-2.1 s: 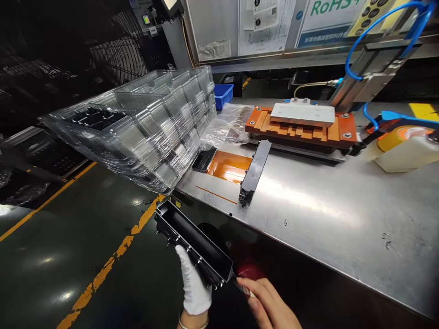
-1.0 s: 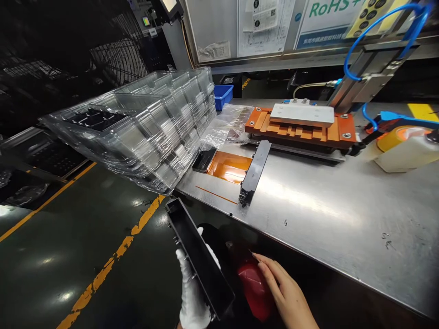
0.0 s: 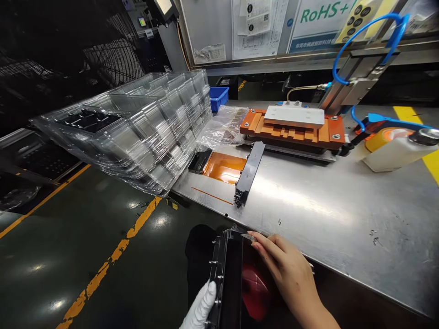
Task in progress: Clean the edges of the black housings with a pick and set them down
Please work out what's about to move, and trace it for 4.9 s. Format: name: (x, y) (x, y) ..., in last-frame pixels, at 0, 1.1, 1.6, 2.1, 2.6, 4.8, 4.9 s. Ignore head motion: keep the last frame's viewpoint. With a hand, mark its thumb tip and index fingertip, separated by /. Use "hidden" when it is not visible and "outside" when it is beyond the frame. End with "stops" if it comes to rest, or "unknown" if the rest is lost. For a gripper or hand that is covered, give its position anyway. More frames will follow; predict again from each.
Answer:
black plastic housing: (226, 280) (210, 264) (199, 250) (211, 267) (233, 289) (232, 278) (232, 275)
metal pick blade tool: (252, 239) (235, 295) (243, 288) (252, 282) (261, 275) hidden (263, 280)
left hand: (214, 283)/(221, 272) (202, 246)/(214, 248) (190, 240)/(203, 241) (214, 283)/(220, 256) (218, 287)/(221, 260) (220, 288)/(221, 254) (219, 287)/(222, 253)
right hand: (256, 247)/(250, 233) (237, 300)/(230, 284) unknown

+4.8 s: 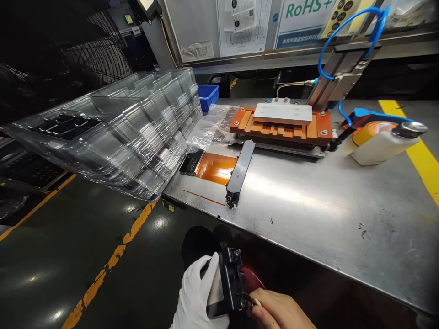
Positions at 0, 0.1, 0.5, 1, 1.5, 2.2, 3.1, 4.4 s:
black plastic housing: (225, 281) (225, 279) (224, 275) (198, 274) (197, 273) (194, 279) (194, 279) (203, 273)
metal pick blade tool: hidden (255, 283) (260, 294) (248, 295) (251, 305) (248, 278) (244, 300) (246, 286)
left hand: (213, 293)/(212, 259) (213, 292)/(213, 257) (211, 287)/(212, 252) (194, 272)/(217, 248) (194, 272)/(220, 247) (191, 280)/(222, 256) (193, 283)/(220, 256) (199, 280)/(199, 294)

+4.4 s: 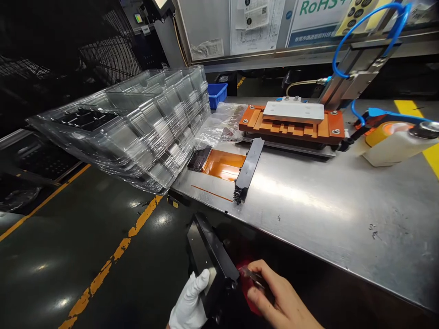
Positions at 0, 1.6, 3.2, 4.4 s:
black plastic housing: (211, 263) (215, 270) (210, 259) (182, 266)
metal pick blade tool: (254, 277) (252, 270) (247, 275) (247, 286)
left hand: (207, 269)/(207, 283) (218, 273)/(219, 284) (215, 271)/(211, 257) (217, 264)/(213, 252)
right hand: (246, 287)/(246, 287) (243, 285)/(255, 289) (250, 292)/(241, 280) (242, 272)/(230, 278)

